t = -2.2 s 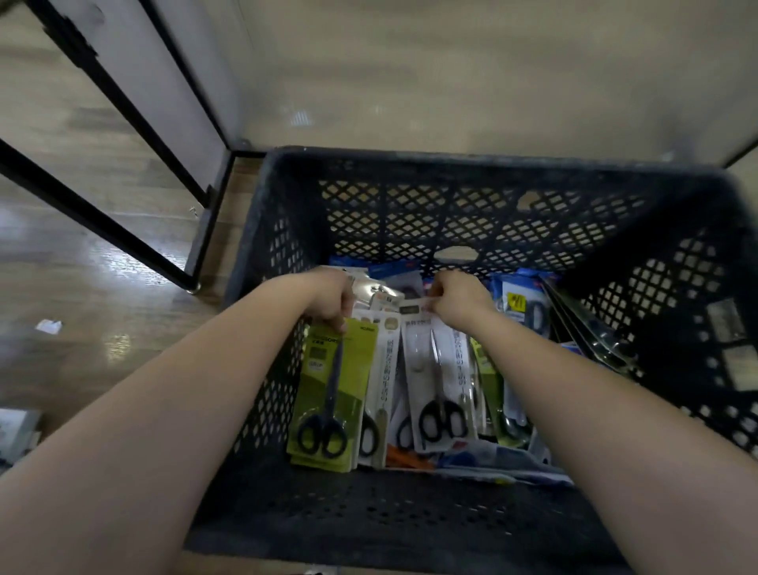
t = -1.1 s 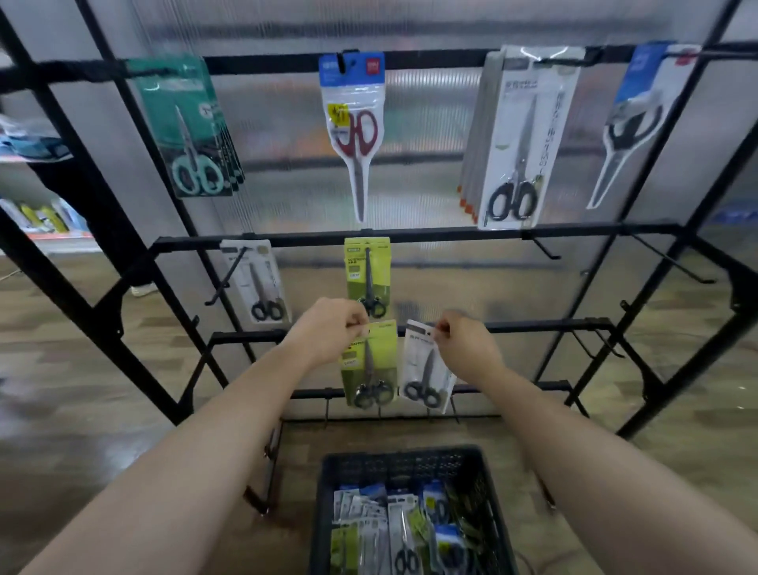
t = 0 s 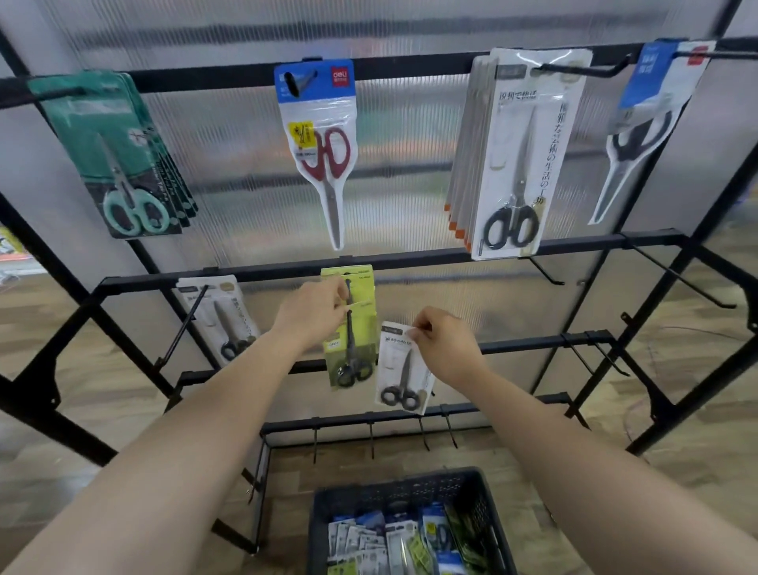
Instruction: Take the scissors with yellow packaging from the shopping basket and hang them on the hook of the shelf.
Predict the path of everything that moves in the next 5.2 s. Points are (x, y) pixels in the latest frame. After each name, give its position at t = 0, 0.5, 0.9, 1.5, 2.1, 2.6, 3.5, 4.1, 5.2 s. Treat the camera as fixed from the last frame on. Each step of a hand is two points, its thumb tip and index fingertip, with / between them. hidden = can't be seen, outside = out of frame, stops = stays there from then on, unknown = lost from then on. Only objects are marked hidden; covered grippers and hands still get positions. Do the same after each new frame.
yellow-green pack of scissors: (351, 344) (352, 311) stops
yellow-green pack of scissors: (343, 569) (343, 569) (343, 569) (343, 569) (343, 569) (343, 569) (343, 569) (343, 569) outside
white pack of black scissors: (404, 368) (430, 345) (491, 251) (559, 172) (539, 187) (515, 176) (523, 162) stops
white pack of black scissors: (403, 548) (403, 548) (403, 548) (403, 548) (403, 548) (403, 548) (403, 548) (403, 548) outside
left hand: (343, 300)/(345, 296) (332, 270)/(337, 243) (491, 211)/(541, 113) (580, 100)/outside (570, 118)/(604, 18) (521, 113)/(532, 36) (414, 410)/(410, 365) (348, 529)/(346, 495) (346, 566)/(342, 545)
right hand: (413, 326)/(415, 330) (437, 300)/(438, 307) (539, 158)/(532, 163) (602, 173)/(662, 93) (587, 169)/(635, 97) (552, 163)/(599, 82) (426, 416)/(446, 375) (402, 521)/(411, 493) (392, 541)/(393, 533)

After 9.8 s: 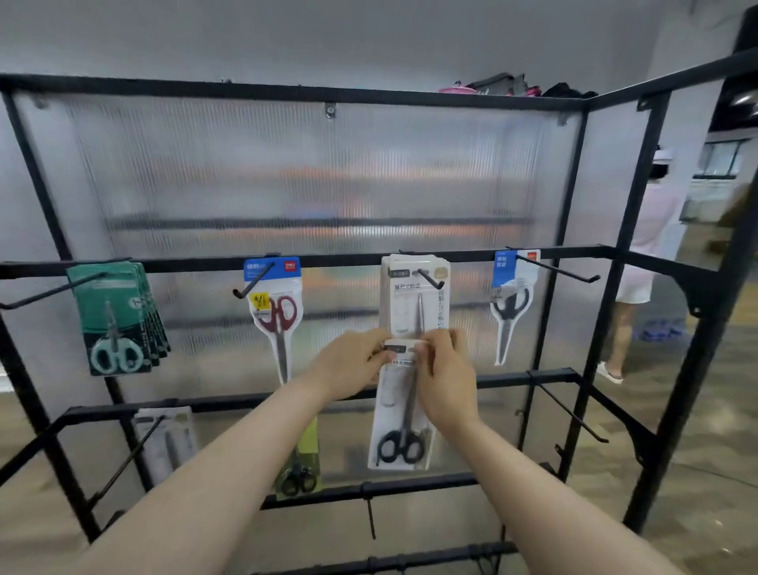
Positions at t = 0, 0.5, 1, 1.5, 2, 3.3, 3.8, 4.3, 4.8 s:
white pack of black scissors: (404, 405) (428, 361) (429, 353) (420, 324) stops
left hand: (394, 349)/(391, 354) (424, 284)/(437, 262) (419, 289)/(421, 266) (410, 312)/(400, 267) (395, 408)/(376, 356) outside outside outside outside
right hand: (420, 341)/(419, 348) (455, 281)/(456, 277) (442, 278)/(445, 267) (415, 309)/(456, 272) (397, 408)/(444, 370) outside outside outside outside

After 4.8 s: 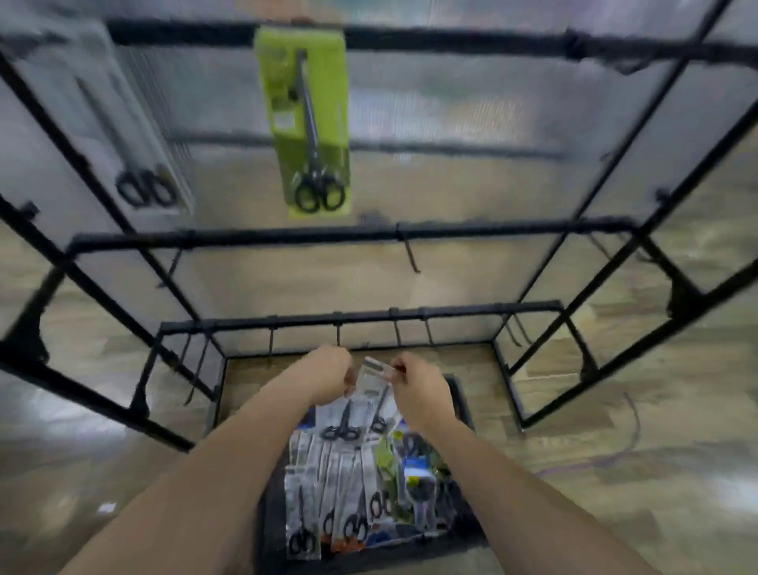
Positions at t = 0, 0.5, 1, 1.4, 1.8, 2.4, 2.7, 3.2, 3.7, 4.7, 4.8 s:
white pack of black scissors: (343, 415) (553, 86) hidden hidden hidden hidden hidden hidden hidden hidden hidden
white pack of black scissors: (378, 397) outside outside outside hidden hidden hidden hidden hidden hidden hidden
left hand: (345, 383)/(343, 391) outside/(535, 18) unknown
right hand: (393, 371)/(392, 378) (721, 18)/(676, 33) outside outside outside unknown

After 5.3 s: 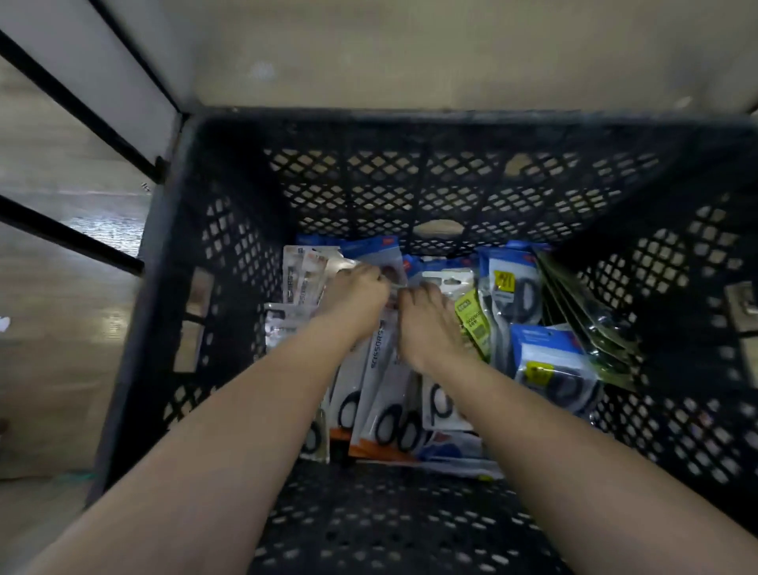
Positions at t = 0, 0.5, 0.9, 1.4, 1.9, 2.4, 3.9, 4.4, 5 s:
white and orange pack of scissors: (353, 373) (370, 383) (350, 366) (361, 303) hidden hidden hidden hidden hidden
white and orange pack of scissors: (392, 397) (398, 383) (396, 374) (514, 353) hidden hidden hidden hidden hidden
left hand: (370, 297)/(378, 278) (391, 305)/(383, 302) (358, 311)/(350, 306) (331, 206)/(360, 212) unknown
right hand: (406, 329)/(402, 295) (421, 300)/(402, 286) (396, 291)/(418, 291) (473, 236)/(487, 245) unknown

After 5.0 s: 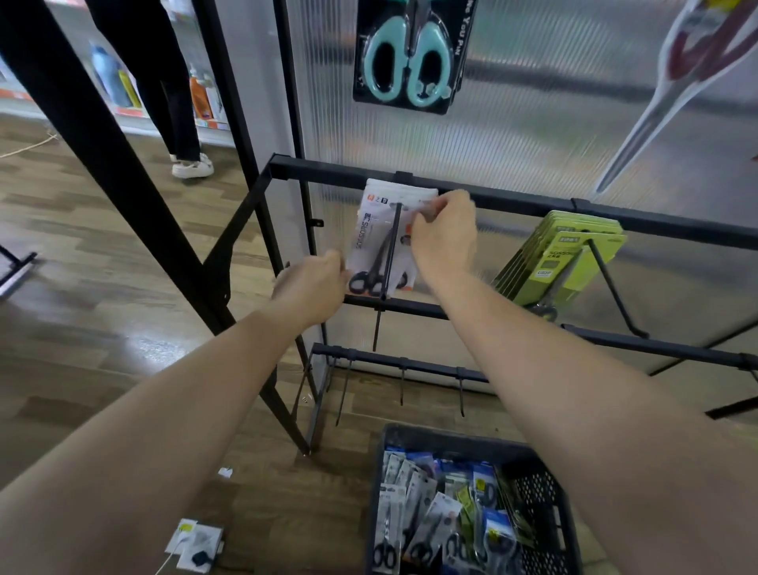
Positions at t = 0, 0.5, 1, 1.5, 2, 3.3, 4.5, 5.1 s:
white and orange pack of scissors: (387, 241) (358, 245) (358, 245) (358, 245) (358, 245) (358, 245) hidden hidden
white and orange pack of scissors: hidden hidden hidden (420, 511) (423, 514) (377, 349) (406, 232) hidden
white and orange pack of scissors: (432, 530) (432, 530) (432, 530) (432, 530) (438, 540) (416, 415) (381, 336) (386, 252)
left hand: (345, 263)/(338, 267) (397, 373)/(391, 373) (442, 498)/(434, 484) (423, 476)/(426, 464) (423, 498)/(423, 493) (381, 278)/(376, 269) (393, 188)/(376, 185) (337, 267)/(333, 285)
right hand: (418, 212)/(431, 203) (463, 379)/(463, 376) (521, 500)/(519, 504) (449, 509)/(447, 491) (457, 522)/(454, 522) (434, 366)/(438, 389) (391, 275)/(379, 281) (413, 200)/(408, 198)

